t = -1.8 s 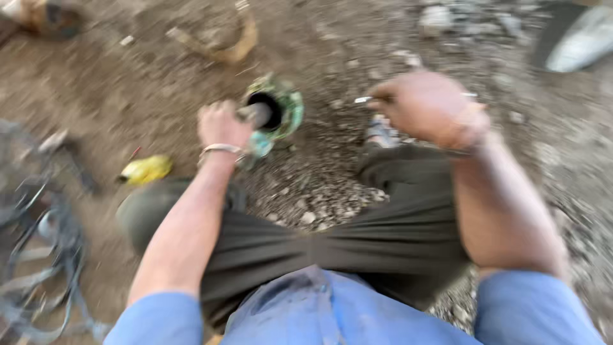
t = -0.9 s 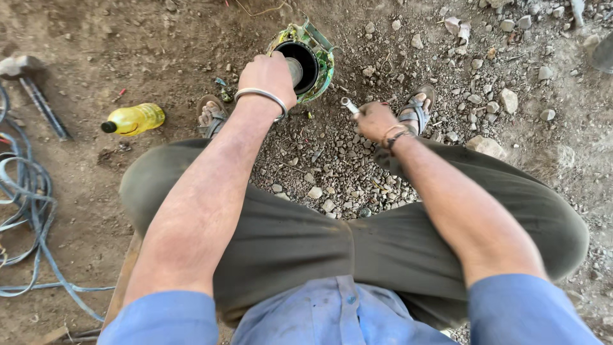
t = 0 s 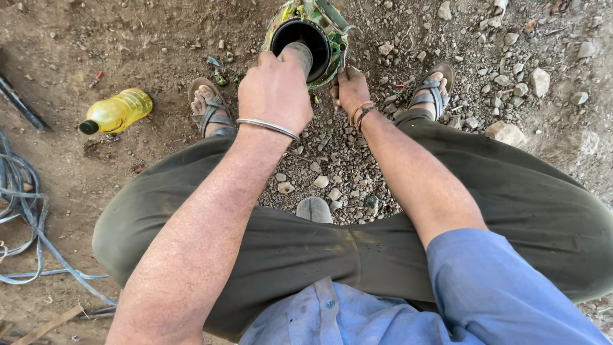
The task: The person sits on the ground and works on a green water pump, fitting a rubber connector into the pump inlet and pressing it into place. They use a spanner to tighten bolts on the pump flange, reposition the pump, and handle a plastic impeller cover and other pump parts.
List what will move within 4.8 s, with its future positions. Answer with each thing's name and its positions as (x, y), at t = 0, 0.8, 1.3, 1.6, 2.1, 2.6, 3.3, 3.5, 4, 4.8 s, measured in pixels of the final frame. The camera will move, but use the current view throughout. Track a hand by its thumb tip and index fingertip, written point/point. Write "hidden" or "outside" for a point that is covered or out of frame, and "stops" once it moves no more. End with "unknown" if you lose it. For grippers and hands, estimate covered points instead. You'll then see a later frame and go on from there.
green water pump with metal rotor shaft: (306, 44) (308, 41) (307, 42) (313, 49) (293, 40) (269, 13) outside outside outside outside
small steel spanner: (344, 63) (338, 54) (339, 52) (343, 52) (324, 37) (315, 32) (322, 34) (335, 47) hidden hidden
left hand: (295, 94)/(282, 63) (288, 90)/(267, 59) (283, 91)/(269, 63) (298, 92)/(281, 69) (248, 65)/(213, 36) (201, 10)/(171, 16) outside/(127, 3) outside/(143, 16) outside/(184, 33) outside
right hand: (338, 64)/(331, 78) (339, 51)/(336, 60) (338, 56)/(337, 64) (336, 54)/(335, 66) (320, 37)/(322, 55) (313, 43)/(314, 56) (320, 42)/(324, 58) (335, 63)/(333, 76) (315, 110)/(313, 119) (342, 99)/(344, 108)

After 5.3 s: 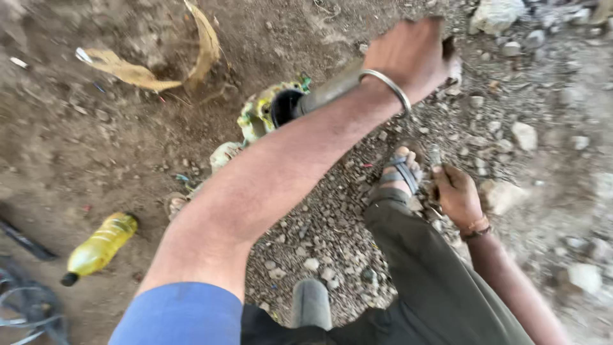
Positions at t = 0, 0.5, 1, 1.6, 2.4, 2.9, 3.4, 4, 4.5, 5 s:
green water pump with metal rotor shaft: (276, 109) (280, 107) (284, 104) (281, 121) (296, 116) (313, 108) (307, 114) (296, 116) (287, 119) (290, 115)
small steel spanner: (437, 161) (386, 160) (387, 147) (376, 149) (363, 166) (354, 157) (332, 149) (329, 143) stops
right hand: (428, 171)/(425, 181) (388, 170)/(391, 175) (388, 157)/(390, 164) (378, 159)/(377, 159) (368, 174)/(370, 167) (363, 167)/(361, 165) (347, 164)/(337, 149) (349, 165)/(348, 162) (358, 159)/(356, 154) (349, 157)/(350, 152)

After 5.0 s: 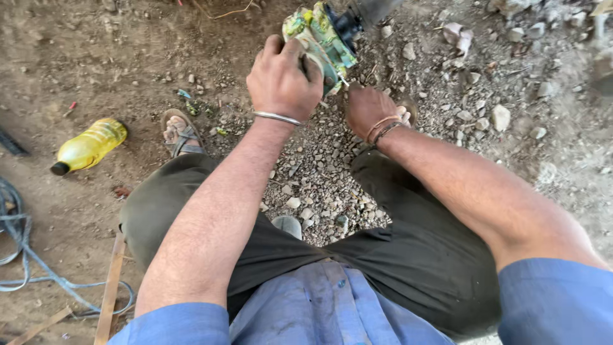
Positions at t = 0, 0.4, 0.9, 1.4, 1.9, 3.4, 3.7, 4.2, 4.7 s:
left hand: (308, 60)/(298, 49) (306, 64)/(302, 54) (306, 69)/(291, 55) (326, 75)/(317, 60) (321, 79)/(324, 66) (317, 82)/(314, 64) (317, 74)/(315, 62) (303, 76)/(307, 65) (301, 75)/(307, 64)
right hand: (357, 102)/(358, 99) (358, 110)/(359, 111) (355, 110)/(358, 105) (346, 99)/(353, 92) (346, 98)/(357, 96) (356, 90)/(364, 62) (360, 86)/(362, 82) (350, 94)/(349, 77) (357, 99)/(362, 106)

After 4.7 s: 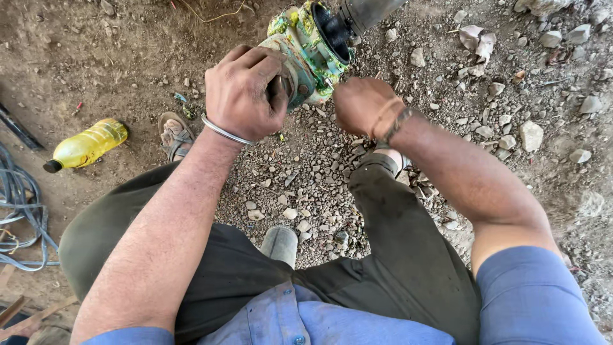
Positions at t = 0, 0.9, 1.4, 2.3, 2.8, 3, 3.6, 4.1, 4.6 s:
small steel spanner: (332, 84) (334, 88) (349, 84) (331, 97) (331, 85) (343, 79) (328, 84) (332, 88) (343, 77)
right hand: (351, 109)/(357, 117) (350, 96)/(348, 74) (360, 105)/(365, 96) (329, 91)/(332, 99) (346, 88)/(345, 74) (355, 94)/(359, 88) (350, 100)/(356, 109) (346, 102)/(344, 79) (358, 98)/(361, 94)

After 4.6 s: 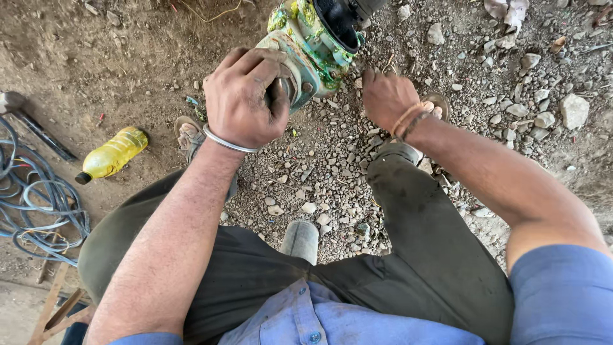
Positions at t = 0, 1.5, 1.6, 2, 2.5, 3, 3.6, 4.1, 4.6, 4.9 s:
small steel spanner: (352, 64) hidden hidden (340, 76) (346, 71) (352, 66) (348, 65) (345, 69) (345, 83) (342, 87)
right hand: (370, 86)/(373, 81) (373, 84)/(377, 74) (375, 96)/(379, 85) (363, 98)/(368, 100) (345, 93)/(352, 90) (360, 98)/(372, 59) (364, 86)/(369, 63) (353, 64)/(356, 53) (359, 92)/(363, 85) (357, 105)/(362, 105)

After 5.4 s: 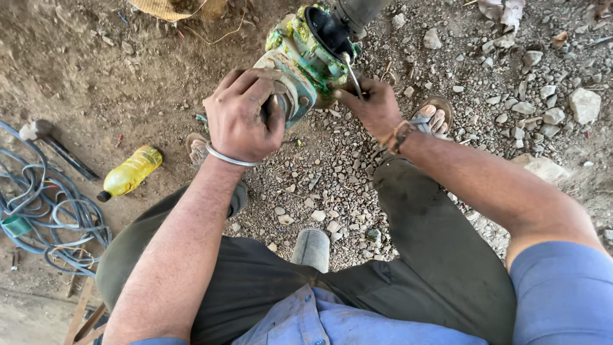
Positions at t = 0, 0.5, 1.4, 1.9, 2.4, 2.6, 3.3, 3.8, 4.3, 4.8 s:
small steel spanner: (353, 78) (354, 66) (354, 66) (352, 61) (353, 65) (356, 66) (355, 63) (359, 68) stops
left hand: (269, 101)/(277, 92) (269, 100)/(277, 91) (267, 101)/(274, 93) (275, 125)/(232, 98) (242, 105)/(228, 80) (180, 136)/(224, 95) (123, 153)/(213, 121) (134, 163)/(192, 145) (142, 149)/(187, 138) (146, 148)/(187, 138)
right hand: (342, 95)/(344, 95) (328, 85)/(335, 89) (329, 84)/(333, 89) (328, 82)/(338, 90) (328, 84)/(332, 87) stops

